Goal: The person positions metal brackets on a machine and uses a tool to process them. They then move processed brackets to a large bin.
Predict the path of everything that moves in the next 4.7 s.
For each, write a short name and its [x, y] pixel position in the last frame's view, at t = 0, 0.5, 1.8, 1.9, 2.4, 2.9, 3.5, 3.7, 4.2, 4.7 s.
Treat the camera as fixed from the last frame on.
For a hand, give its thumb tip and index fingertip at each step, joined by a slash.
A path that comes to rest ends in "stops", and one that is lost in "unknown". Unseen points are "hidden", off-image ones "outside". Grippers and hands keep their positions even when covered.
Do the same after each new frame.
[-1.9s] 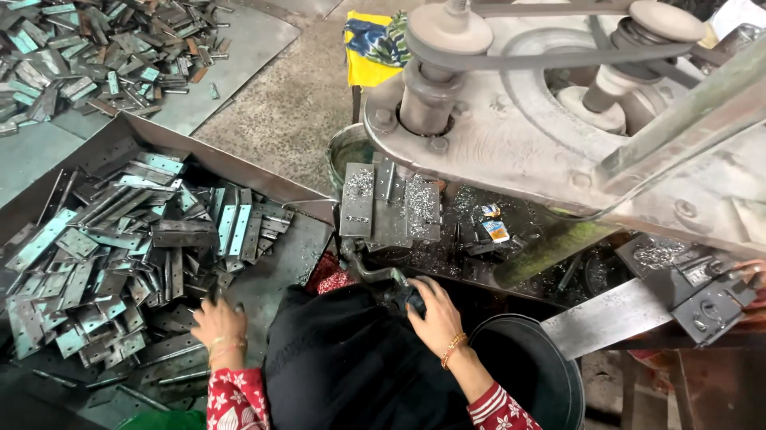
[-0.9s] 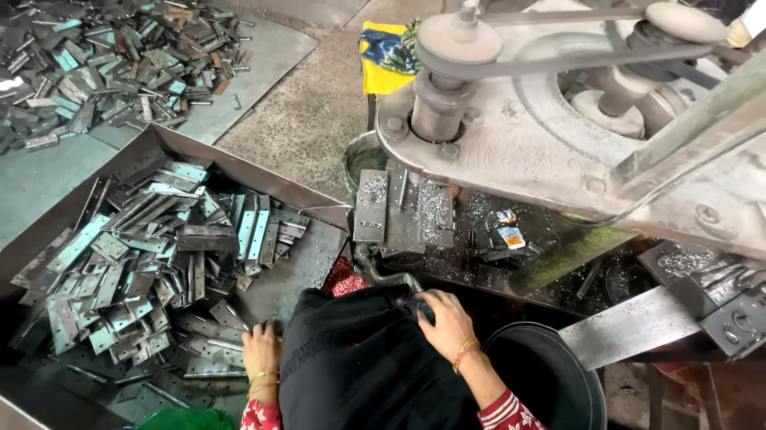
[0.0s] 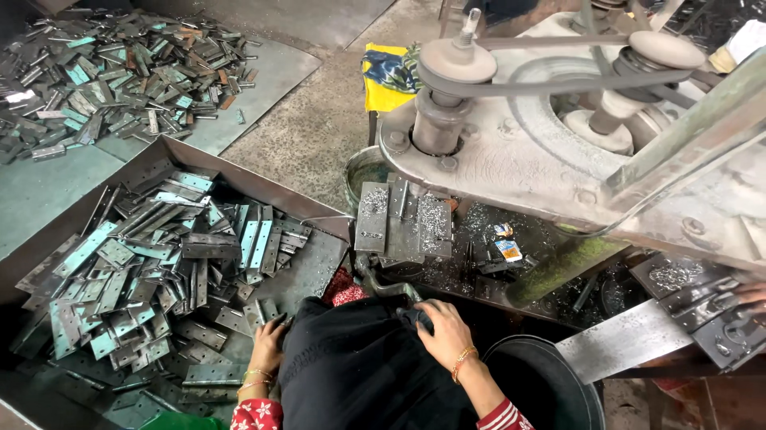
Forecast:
dark steel hinge bracket: [262, 315] [267, 323] [339, 239] [363, 245] [399, 241] [397, 230] [393, 213] [389, 211] [390, 208] [396, 210]
bent metal lever with black grip: [408, 291] [409, 293] [409, 289] [413, 289] [414, 291] [406, 293] [409, 293] [407, 296] [409, 298] [417, 304]
left hand: [284, 345]/[289, 316] [270, 327]/[241, 320] [330, 247]/[316, 221] [352, 248]/[342, 221] [387, 248]/[385, 229] [388, 251]/[392, 232] [392, 265]/[391, 256] [392, 265]/[392, 260] [395, 263]/[396, 256] [401, 269]/[397, 256]
right hand: [418, 324]/[417, 308] [420, 326]/[419, 310] [412, 335]/[417, 306] [416, 336]/[420, 308] [419, 328]/[420, 308] [420, 331]/[420, 310] [419, 330]/[423, 293] [419, 334]/[427, 297] [417, 330]/[427, 298] [428, 345]/[435, 311]

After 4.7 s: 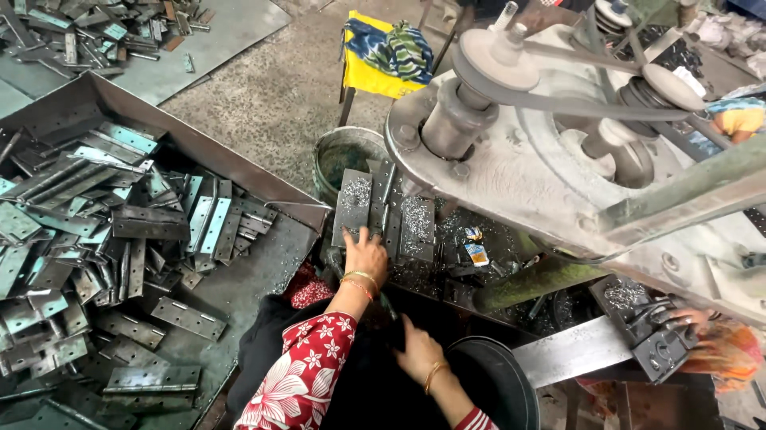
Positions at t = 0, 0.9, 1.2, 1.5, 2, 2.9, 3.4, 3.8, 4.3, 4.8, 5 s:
dark steel hinge bracket: [385, 205] [375, 198] [373, 218] [374, 213] [370, 213] [378, 207] [376, 200] [372, 195] [378, 227] [373, 229] [376, 235]
bent metal lever with black grip: [388, 306] [375, 327] [377, 309] [376, 312] [372, 323] [376, 319] [371, 318] [376, 313] [382, 307] [380, 301] [383, 301]
left hand: [379, 268]/[376, 253] [372, 256]/[367, 250] [376, 260]/[368, 253] [377, 255]/[371, 248] [366, 254]/[364, 252] [368, 249]/[364, 246] [366, 226]/[364, 217] [365, 231]/[363, 220] [374, 273]/[372, 268] [363, 265]/[364, 253] [372, 254]/[374, 244]
right hand: [394, 350]/[405, 314] [374, 361]/[390, 333] [383, 346]/[394, 312] [383, 351]/[393, 316] [368, 355]/[384, 327] [368, 356]/[386, 326] [365, 354]/[380, 325] [377, 353]/[391, 321] [377, 337]/[394, 306] [372, 337]/[390, 305] [373, 335]/[394, 298]

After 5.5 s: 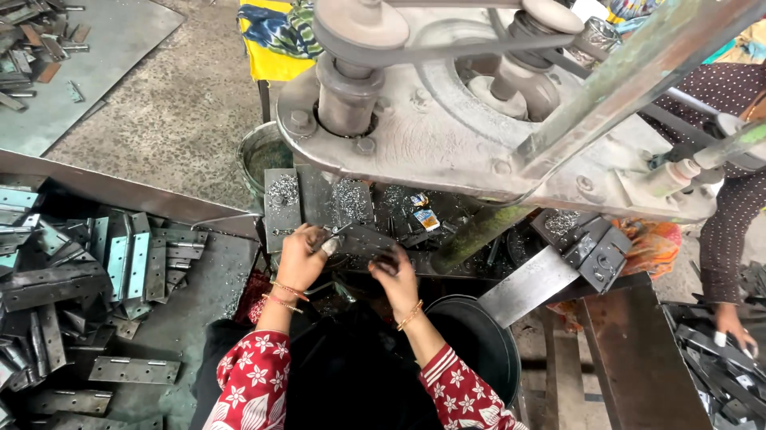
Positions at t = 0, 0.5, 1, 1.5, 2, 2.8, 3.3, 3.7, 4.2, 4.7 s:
dark steel hinge bracket: [358, 241] [328, 236] [319, 217] [321, 207] [314, 203] [306, 203] [308, 202] [309, 196] stops
bent metal lever with black grip: [342, 291] [342, 291] [342, 291] [354, 300] [348, 291] [343, 299] [345, 311] stops
left hand: [332, 244]/[326, 235] [299, 252]/[294, 234] [322, 257]/[319, 247] [321, 243]/[320, 238] [312, 246]/[310, 236] [310, 247]/[308, 239] [316, 244]/[312, 242] [316, 243]/[313, 239] stops
right hand: [372, 266]/[386, 242] [349, 266]/[346, 252] [366, 315]/[370, 286] [378, 349]/[385, 311] [374, 335]/[381, 299] [372, 341]/[379, 309] [373, 354]/[376, 318] [373, 345]/[380, 313] [372, 351]/[376, 315] [374, 352]/[378, 314]

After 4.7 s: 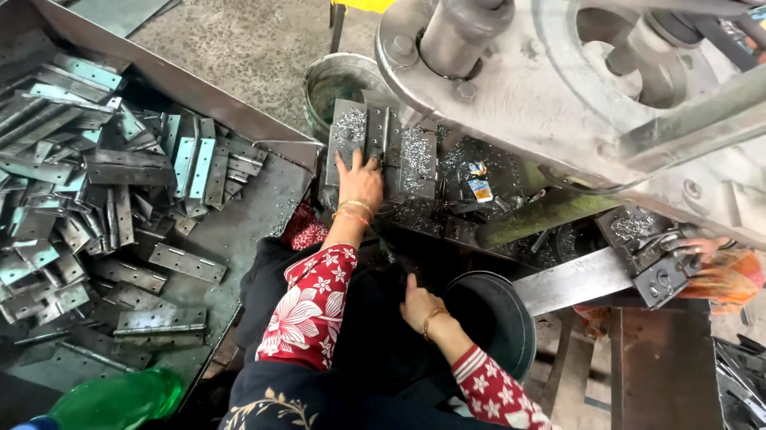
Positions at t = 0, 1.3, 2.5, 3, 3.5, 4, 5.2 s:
dark steel hinge bracket: [384, 135] [385, 129] [382, 125] [389, 129] [391, 120] hidden hidden
left hand: [374, 182]/[374, 176] [377, 173]/[371, 170] [378, 165]/[373, 165] [380, 167]/[376, 166] [385, 165]/[379, 163] [404, 199]/[398, 194] [332, 195]/[327, 178]
right hand: [402, 305]/[414, 272] [407, 297]/[418, 274] [410, 294]/[420, 273] [403, 306]/[413, 280] [398, 304]/[408, 273] [409, 296]/[424, 274] [545, 354]/[569, 331]

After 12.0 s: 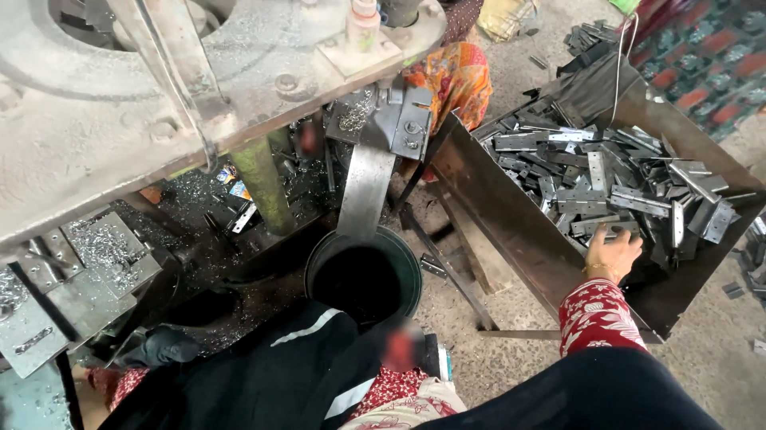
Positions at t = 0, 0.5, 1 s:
right hand: [601, 222]/[620, 232] [590, 225]/[633, 218] [600, 223]/[650, 221]

